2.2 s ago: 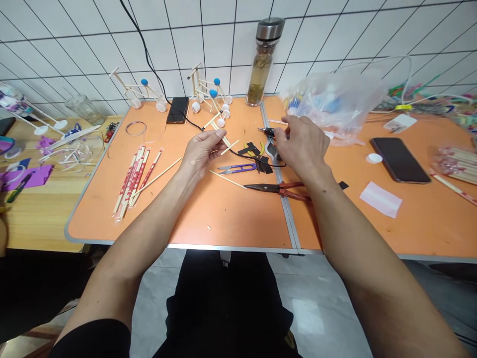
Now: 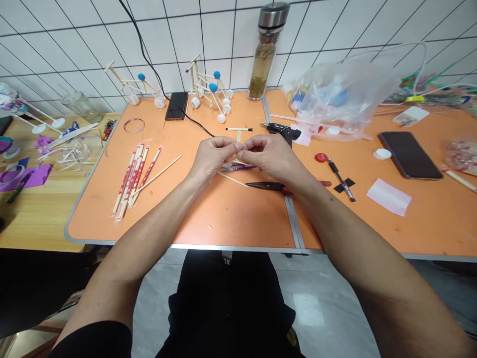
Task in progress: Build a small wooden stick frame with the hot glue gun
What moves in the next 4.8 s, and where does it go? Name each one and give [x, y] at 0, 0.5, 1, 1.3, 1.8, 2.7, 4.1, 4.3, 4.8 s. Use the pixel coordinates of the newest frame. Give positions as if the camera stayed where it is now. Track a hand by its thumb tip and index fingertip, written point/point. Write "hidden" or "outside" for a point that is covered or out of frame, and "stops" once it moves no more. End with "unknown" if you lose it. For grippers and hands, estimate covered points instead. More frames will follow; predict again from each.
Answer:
H-shaped wooden stick frame: [238, 141] [237, 140] [235, 141] [220, 135] [212, 137] stops
left hand: [251, 140]/[238, 148] [247, 139]/[237, 146] [243, 139]/[234, 144] [228, 130]/[218, 135] [218, 135]/[213, 136] [214, 138]/[211, 139] [214, 133]/[209, 138] stops
right hand: [236, 155]/[241, 157] [233, 152]/[239, 157] [235, 151]/[239, 156] [242, 148]/[242, 148] [251, 143]/[250, 144] [253, 142]/[249, 144] [256, 152]/[247, 157] [253, 156]/[245, 162] [245, 161]/[238, 167]

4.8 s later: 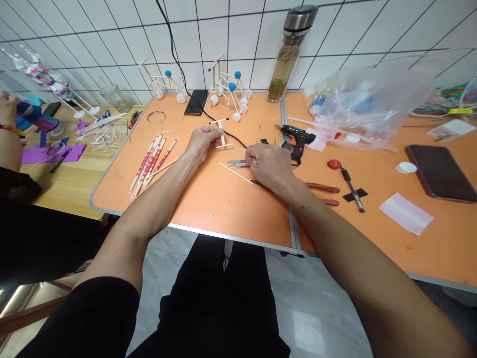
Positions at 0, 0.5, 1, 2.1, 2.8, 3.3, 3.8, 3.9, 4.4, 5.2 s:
short thin wooden stick: [236, 173] [236, 173] [236, 173] [236, 173] [236, 173] [236, 173] [228, 169] [227, 168] [222, 163] [226, 160]
right hand: [253, 159]/[246, 164] [244, 160]/[235, 162] [243, 160]/[230, 162] [229, 180]/[219, 185] [227, 183]/[221, 184] [246, 166]/[247, 170] [243, 172]/[243, 175] [242, 172]/[242, 174] [236, 170]/[234, 172] [234, 168]/[235, 172]

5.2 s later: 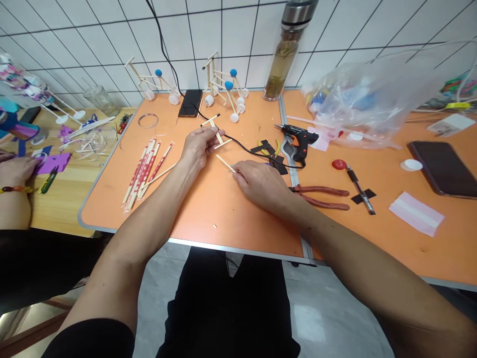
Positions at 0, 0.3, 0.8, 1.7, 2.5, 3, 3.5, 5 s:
left hand: [218, 127]/[215, 130] [217, 130]/[216, 131] [217, 135]/[218, 131] [223, 130]/[220, 122] [224, 131]/[224, 124] [225, 130]/[223, 123] [226, 131]/[225, 123] [226, 132]/[225, 127]

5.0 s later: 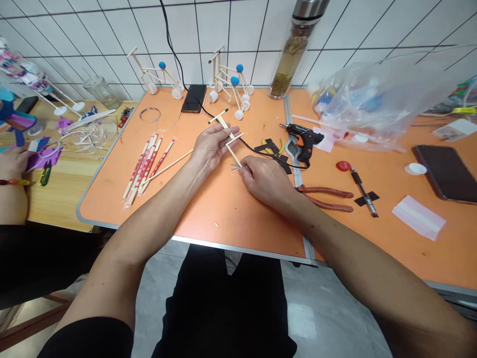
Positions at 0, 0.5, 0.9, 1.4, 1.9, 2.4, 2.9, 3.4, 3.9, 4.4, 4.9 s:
H-shaped wooden stick frame: [227, 127] [227, 127] [227, 128] [216, 134] [211, 171] [218, 184] [221, 192] [221, 192] [221, 192] [220, 192] [217, 185]
short thin wooden stick: [236, 159] [237, 160] [236, 159] [251, 143] [252, 144] [249, 146] [247, 149] [248, 148] [244, 162] [246, 175] [246, 175]
left hand: [231, 129]/[230, 124] [232, 129]/[231, 123] [232, 130]/[230, 125] [220, 135]/[219, 132] [212, 172]/[217, 166] [215, 193]/[223, 187] [216, 213]/[220, 204] [208, 212]/[216, 190] [210, 205]/[217, 190] [198, 196]/[200, 196] [209, 196]/[210, 194]
right hand: [244, 168]/[243, 172] [243, 168]/[243, 171] [244, 168]/[243, 171] [259, 156]/[255, 156] [261, 154]/[255, 156] [257, 156]/[251, 156] [255, 157]/[249, 156] [256, 158]/[250, 158] [251, 170]/[244, 168] [238, 193]/[239, 200] [233, 189]/[234, 196]

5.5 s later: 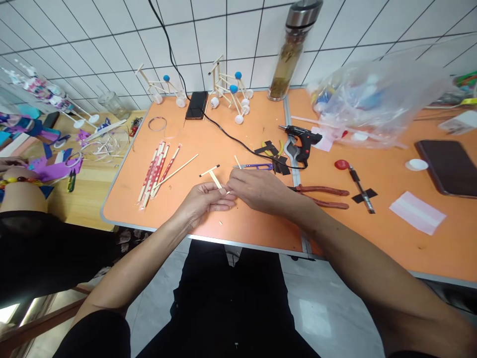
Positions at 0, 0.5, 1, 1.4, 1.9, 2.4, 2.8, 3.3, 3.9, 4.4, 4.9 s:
H-shaped wooden stick frame: [216, 181] [217, 152] [228, 145] [232, 147] [231, 149] [231, 150] [228, 148] [225, 147] [222, 145] stops
left hand: [231, 189]/[230, 193] [231, 158]/[228, 160] [242, 153]/[239, 154] [247, 153]/[243, 158] [246, 153]/[243, 160] [246, 157]/[241, 158] [240, 156]/[238, 156] [237, 151]/[235, 153] [234, 150]/[233, 155] [234, 151]/[230, 157] [232, 151]/[229, 154]
right hand: [241, 186]/[235, 191] [247, 165]/[238, 163] [255, 157]/[248, 153] [249, 156]/[247, 160] [245, 158]/[249, 161] [246, 158]/[247, 162] [251, 150]/[254, 154] [257, 148]/[257, 149] [248, 162]/[245, 163] [247, 165]/[243, 166] [297, 172]/[294, 171]

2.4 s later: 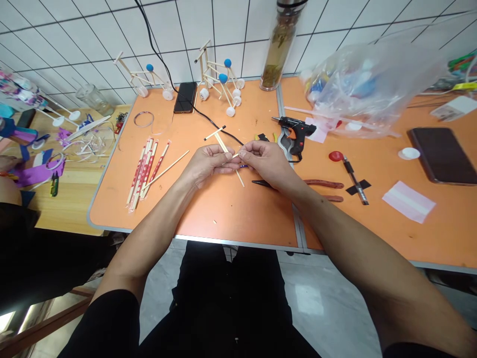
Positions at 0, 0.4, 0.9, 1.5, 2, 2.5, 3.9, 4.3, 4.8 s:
H-shaped wooden stick frame: [222, 145] [219, 143] [215, 142] [212, 140] [210, 141] [209, 141] [202, 137] stops
red-handled pliers: [307, 184] [307, 184] [307, 184] [307, 184] [307, 184] [307, 184] [249, 145] [235, 154] [236, 153]
left hand: [238, 152]/[234, 153] [232, 151]/[230, 152] [229, 146]/[227, 149] [226, 145]/[225, 151] [225, 146]/[222, 153] [224, 146]/[220, 150] [220, 141]/[215, 145] stops
right hand: [238, 153]/[240, 158] [243, 145]/[247, 148] [249, 142]/[249, 144] [241, 157]/[237, 158] [239, 161]/[236, 162] [292, 167]/[288, 165] [246, 154]/[243, 162] [232, 166]/[237, 171] [232, 166]/[239, 172]

